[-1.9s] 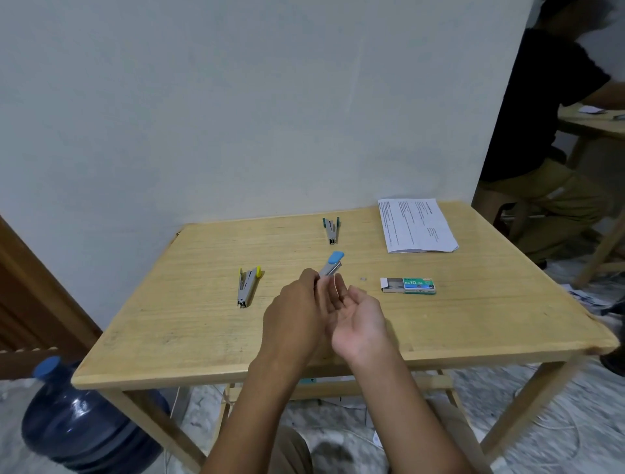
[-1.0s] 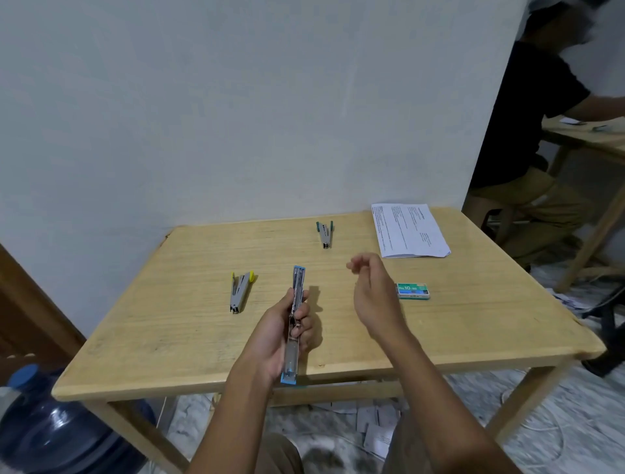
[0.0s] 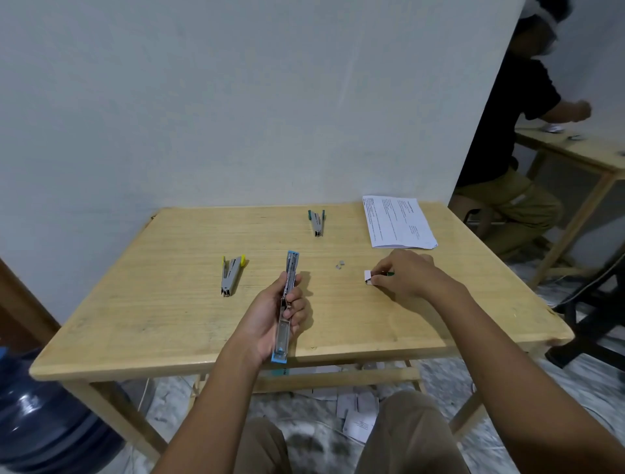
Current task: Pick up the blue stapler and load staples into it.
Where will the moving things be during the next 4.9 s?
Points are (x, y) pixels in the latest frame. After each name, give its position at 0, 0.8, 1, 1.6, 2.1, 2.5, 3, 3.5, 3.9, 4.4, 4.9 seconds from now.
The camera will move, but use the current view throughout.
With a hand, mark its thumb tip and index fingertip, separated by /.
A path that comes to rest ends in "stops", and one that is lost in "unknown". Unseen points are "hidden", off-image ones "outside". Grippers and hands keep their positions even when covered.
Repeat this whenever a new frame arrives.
green and blue staple box: (376, 277) (390, 286) (389, 286) (376, 285) (377, 282) (374, 282) (374, 283) stops
short strip of staples: hidden hidden hidden hidden hidden (369, 275) (338, 295) (338, 291) (302, 279) (298, 278) (295, 278)
left hand: (292, 270)/(301, 282) (291, 271)/(303, 281) (292, 272)/(302, 281) (292, 271)/(304, 280) (293, 270)/(304, 281) (292, 271)/(304, 280) (293, 270)/(304, 280) (294, 271)/(303, 281) (294, 270)/(302, 292) (295, 271)/(296, 301) (294, 270)/(295, 300)
right hand: (370, 274)/(370, 278) (379, 265)/(380, 269) (374, 268)/(378, 271) (363, 284)/(357, 280) (368, 280)/(363, 277) (370, 278)/(361, 266) (338, 301)/(329, 291) (334, 292)/(337, 292) (306, 280)/(306, 279) (297, 280)/(295, 280) (297, 279)/(294, 279)

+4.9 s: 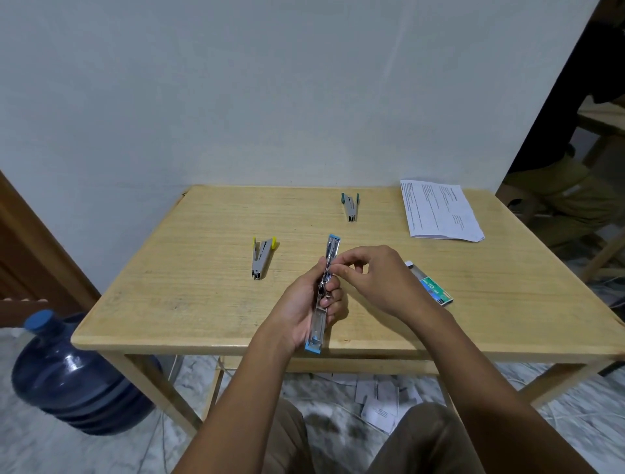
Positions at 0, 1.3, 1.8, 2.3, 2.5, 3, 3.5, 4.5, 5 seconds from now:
left hand: (328, 257)/(330, 289) (326, 258)/(329, 288) (327, 258)/(330, 287) (324, 258)/(346, 266) (323, 258)/(344, 262) (319, 255)/(340, 269) (319, 259)/(337, 273) (322, 261)/(338, 278) (321, 260)/(333, 280)
right hand: (332, 267)/(329, 267) (334, 263)/(328, 253) (331, 258)/(331, 250) (327, 295)/(327, 285) (328, 293)/(326, 285) (323, 268)/(322, 268) (325, 284)/(328, 277) (330, 273)/(330, 254) (331, 268)/(330, 251)

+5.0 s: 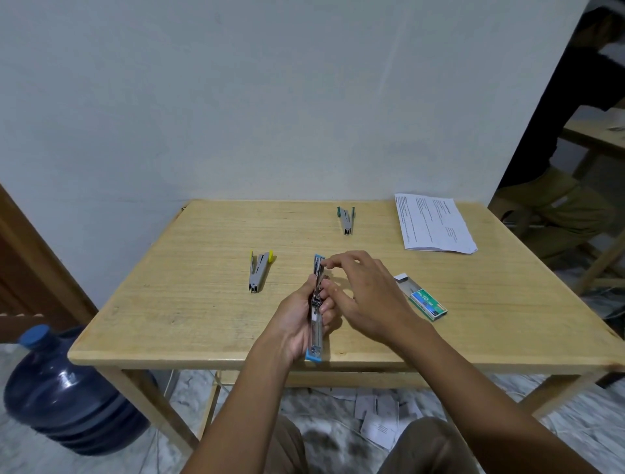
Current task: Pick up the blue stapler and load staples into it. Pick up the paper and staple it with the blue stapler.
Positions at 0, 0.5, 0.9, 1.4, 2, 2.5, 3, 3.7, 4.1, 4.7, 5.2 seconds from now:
blue stapler: (316, 307) (316, 307) (317, 307) (317, 306) (314, 306) (329, 279) (347, 290) (430, 265) (502, 242) (528, 243) (499, 255)
left hand: (317, 273)/(328, 293) (317, 272)/(326, 295) (317, 273)/(326, 295) (316, 273)/(325, 297) (309, 274)/(325, 278) (321, 268)/(343, 274) (343, 289)/(366, 296) (354, 249)/(365, 265) (422, 213)/(403, 224) (422, 205)/(423, 214) (399, 225)/(399, 214)
right hand: (326, 281)/(325, 265) (327, 275)/(325, 272) (322, 270)/(320, 272) (323, 266)/(322, 266) (317, 335)/(319, 303) (359, 284)/(350, 273) (359, 257)/(342, 278) (435, 228)/(417, 245) (482, 221)/(480, 238) (508, 226)/(503, 244) (462, 244)/(459, 235)

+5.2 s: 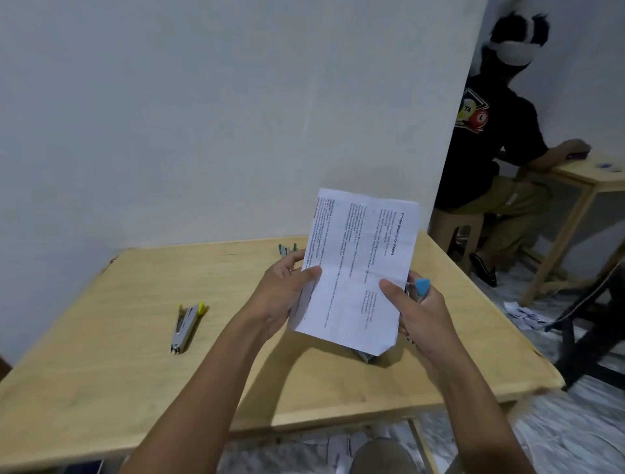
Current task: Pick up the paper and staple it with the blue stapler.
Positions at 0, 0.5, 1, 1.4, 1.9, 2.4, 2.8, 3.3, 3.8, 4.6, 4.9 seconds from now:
blue stapler: (417, 291) (404, 308) (410, 295) (338, 328) (365, 314) (351, 322) (330, 366) (319, 374) (311, 377) (310, 384) (306, 383)
printed white paper: (357, 270) (322, 296) (336, 283) (287, 248) (273, 273) (263, 291) (245, 286) (249, 292) (257, 295) stops
left hand: (321, 267)/(322, 255) (281, 265)/(301, 270) (278, 281)/(260, 285) (274, 267)/(290, 266) (262, 287)/(263, 275) (290, 311)/(288, 295) (281, 309)/(272, 291) (287, 314)/(274, 299) (292, 322)/(284, 308) (296, 333)/(289, 319) (293, 336)/(286, 323)
right hand: (382, 283)/(380, 273) (377, 273)/(361, 284) (378, 275)/(379, 289) (305, 299)/(308, 316) (331, 295)/(330, 295) (319, 306)/(316, 299) (309, 323)/(308, 344) (309, 325)/(303, 340) (300, 325)/(290, 331) (304, 333)/(289, 327) (305, 333)/(286, 329)

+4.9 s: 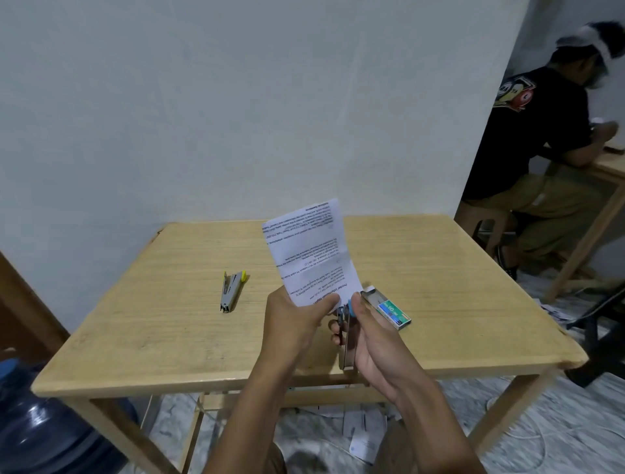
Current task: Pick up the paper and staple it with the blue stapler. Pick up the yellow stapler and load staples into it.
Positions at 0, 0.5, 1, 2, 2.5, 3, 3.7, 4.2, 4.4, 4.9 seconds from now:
blue stapler: (348, 337) (354, 334) (355, 337) (381, 282) (411, 276) (431, 249) (407, 248) (310, 267) (295, 270) (284, 237)
printed white paper: (311, 255) (308, 265) (311, 267) (325, 276) (343, 261) (380, 235) (390, 233) stops
left hand: (336, 296)/(330, 285) (334, 305)/(328, 294) (328, 291)/(327, 282) (309, 279)/(319, 278) (324, 268)/(324, 268) (365, 234)/(359, 230) (345, 227)/(331, 228) (243, 281)/(236, 284) (239, 281)/(235, 289) (238, 282)/(233, 292)
right hand: (349, 294)/(329, 292) (350, 289)/(328, 292) (348, 291)/(329, 288) (350, 279)/(347, 278) (387, 271)/(387, 285) (416, 237)/(413, 240) (389, 232)/(385, 238) (309, 274)/(313, 277) (301, 274)/(305, 276) (283, 246)/(293, 248)

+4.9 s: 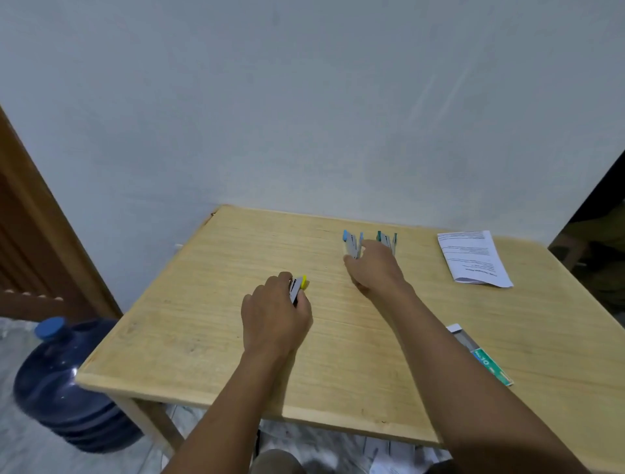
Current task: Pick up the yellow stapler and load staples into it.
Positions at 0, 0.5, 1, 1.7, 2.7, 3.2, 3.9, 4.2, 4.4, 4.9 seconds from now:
yellow stapler: (296, 289) (295, 288) (317, 297) (367, 306) (345, 358) (352, 368) (359, 379) (359, 382) (359, 386) (353, 381)
left hand: (298, 291)/(292, 302) (296, 290)/(293, 301) (326, 301)/(314, 271) (367, 301)/(375, 304) (328, 277)/(362, 317) (351, 282)/(386, 308) (354, 295)/(387, 333) (357, 298)/(384, 339) (362, 300)/(386, 345) (355, 293)/(369, 346)
right hand: (349, 255)/(358, 257) (348, 252)/(356, 247) (329, 274)/(319, 294) (388, 286)/(362, 305) (370, 307)/(359, 292) (366, 312)/(353, 293) (363, 330)/(362, 328) (377, 344)/(375, 344) (375, 347)/(375, 340) (366, 395)/(375, 395)

